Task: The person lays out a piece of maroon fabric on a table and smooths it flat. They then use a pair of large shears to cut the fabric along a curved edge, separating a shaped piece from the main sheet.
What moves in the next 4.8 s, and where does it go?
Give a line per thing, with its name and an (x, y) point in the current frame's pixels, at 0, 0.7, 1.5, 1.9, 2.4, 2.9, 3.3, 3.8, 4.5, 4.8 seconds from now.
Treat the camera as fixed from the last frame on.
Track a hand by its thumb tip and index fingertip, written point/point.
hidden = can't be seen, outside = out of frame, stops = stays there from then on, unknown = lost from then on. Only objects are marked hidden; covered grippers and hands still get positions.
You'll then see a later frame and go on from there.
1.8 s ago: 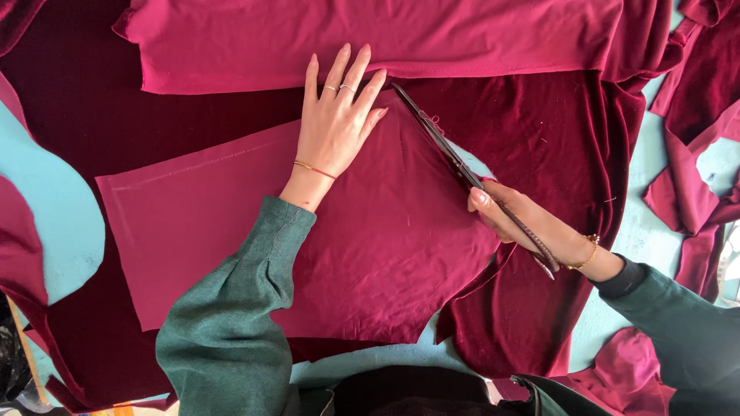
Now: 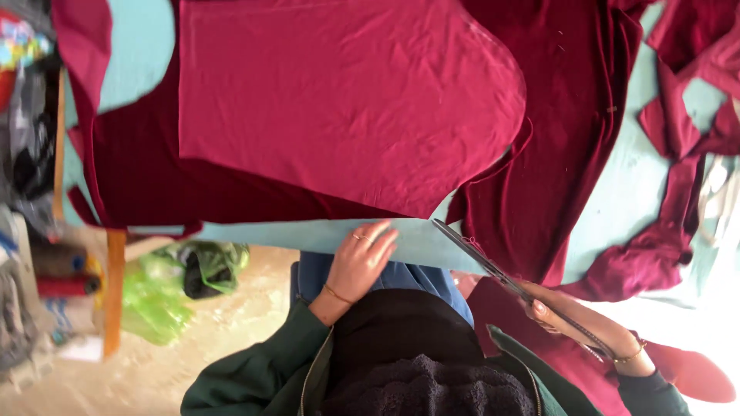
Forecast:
large metal shears: (509, 283) (492, 230) (487, 223) (474, 224) (455, 224) (434, 218) (425, 215) (409, 215) (363, 210) (354, 208)
left hand: (393, 243)/(396, 233) (405, 215)/(405, 216) (405, 216)/(403, 220) (404, 217)/(405, 220) (404, 221)/(405, 219) (288, 209)/(274, 204) (334, 211)/(324, 202) (371, 223)/(361, 212) (366, 226)/(359, 212) (329, 217)/(316, 205)
right hand: (529, 309)/(502, 287) (521, 242)/(498, 249) (497, 237)/(476, 224) (488, 235)/(479, 241) (461, 232)/(473, 242) (441, 222)/(448, 236) (438, 219)/(449, 235) (416, 220)/(435, 232) (361, 217)/(388, 226) (351, 214)/(380, 224)

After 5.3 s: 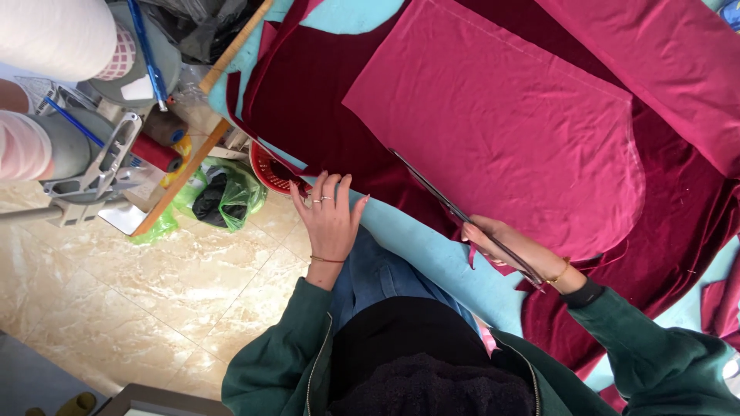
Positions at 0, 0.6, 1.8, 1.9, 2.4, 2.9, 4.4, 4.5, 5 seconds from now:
large metal shears: (460, 214) (441, 193) (427, 160) (424, 159) (450, 224) (506, 372) (338, 231) (330, 226) (310, 159)
maroon fabric offcut strip: hidden hidden (335, 145) (335, 145) (335, 145) (441, 216) (295, 104) (291, 100) (293, 97)
left hand: (369, 195)/(347, 177) (360, 186)/(340, 164) (354, 189)/(336, 165) (354, 189)/(337, 164) (400, 205)/(398, 186) (442, 225)/(435, 219) (300, 125)/(300, 118) (285, 118)/(286, 113) (290, 131)/(290, 128)
right hand: (461, 219)/(468, 238) (436, 195)/(449, 216) (423, 169)/(440, 183) (419, 168)/(438, 182) (456, 252)/(441, 238) (499, 407)/(474, 380) (344, 249)/(325, 230) (335, 242)/(321, 222) (304, 168)/(304, 163)

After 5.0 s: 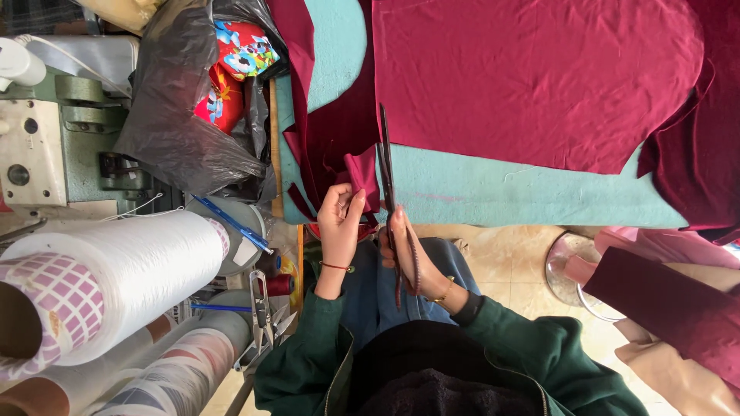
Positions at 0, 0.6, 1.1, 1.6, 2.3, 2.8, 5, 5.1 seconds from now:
large metal shears: (391, 202) (387, 195) (384, 155) (384, 125) (381, 94) (380, 88) outside outside
left hand: (362, 194)/(359, 191) (360, 193)/(358, 192) (350, 198)/(347, 200) (345, 202)/(343, 204) (345, 202)/(341, 204) (346, 203)/(341, 204) (665, 71)/(663, 66) (667, 69)/(663, 65)
right hand: (396, 212)/(384, 208) (383, 202)/(376, 203) (387, 157)/(368, 180) (386, 125)/(368, 153) (381, 92)/(371, 126) (379, 82)/(372, 117) outside outside

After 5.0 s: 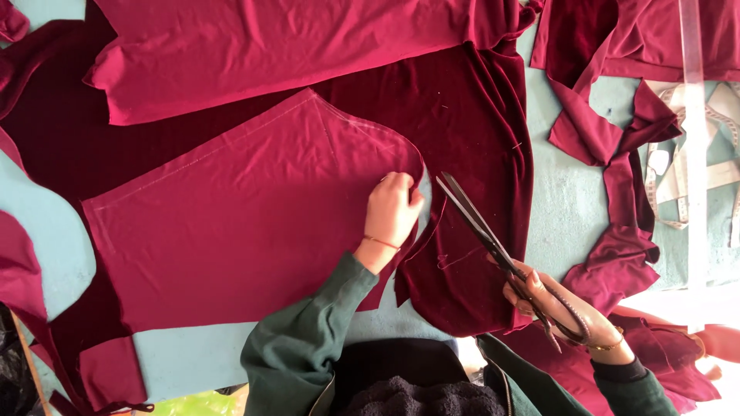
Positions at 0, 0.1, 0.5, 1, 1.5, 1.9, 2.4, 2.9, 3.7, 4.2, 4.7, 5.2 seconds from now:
large metal shears: (503, 257) (502, 252) (481, 200) (407, 118) (401, 65) (379, 52) (369, 58) (329, 75) (276, 98) (243, 115) (213, 133) (184, 150)
left hand: (413, 192)/(408, 190) (411, 193)/(407, 190) (407, 198)/(405, 196) (358, 148)/(354, 147) (348, 130)/(327, 114) (344, 130)/(331, 115) (341, 128)/(331, 115) (342, 129)/(333, 114) (340, 131)/(334, 117) (338, 133)/(334, 121) (344, 135)/(340, 125) (350, 132)/(346, 122)
right hand: (530, 286)/(498, 269) (530, 275)/(499, 261) (503, 212)/(481, 233) (424, 118)/(404, 142) (426, 68)/(399, 71) (402, 51)/(377, 55) (387, 56)/(367, 63) (348, 78)/(331, 83) (287, 105)/(295, 117) (253, 125)/(270, 127) (220, 145)/(237, 144) (188, 161)/(215, 157)

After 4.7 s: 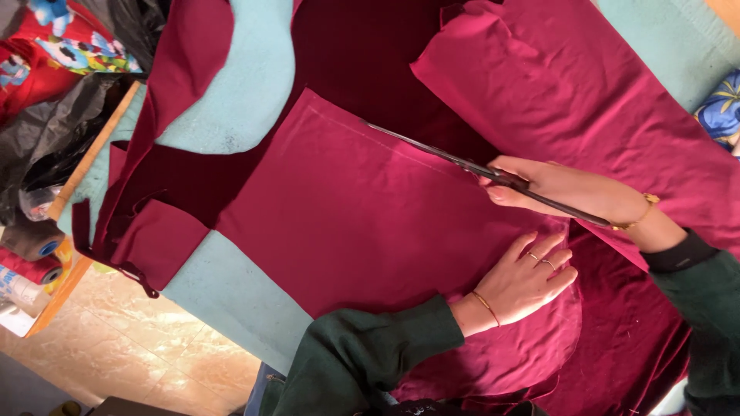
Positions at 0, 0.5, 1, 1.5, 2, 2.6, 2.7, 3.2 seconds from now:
large metal shears: (488, 173) (454, 161) (425, 153) (399, 142) (521, 202) outside outside outside
left hand: (557, 277)/(567, 270) (560, 277)/(569, 270) (565, 279)/(567, 273) (566, 279)/(570, 272) (563, 277)/(569, 271) (566, 290)/(585, 273) (560, 315)/(588, 290) (530, 393)/(569, 372)
right hand: (487, 196)/(489, 199) (451, 178)/(464, 191) (417, 165)/(437, 180) (390, 153)/(410, 176) (517, 263)/(514, 208) outside outside outside

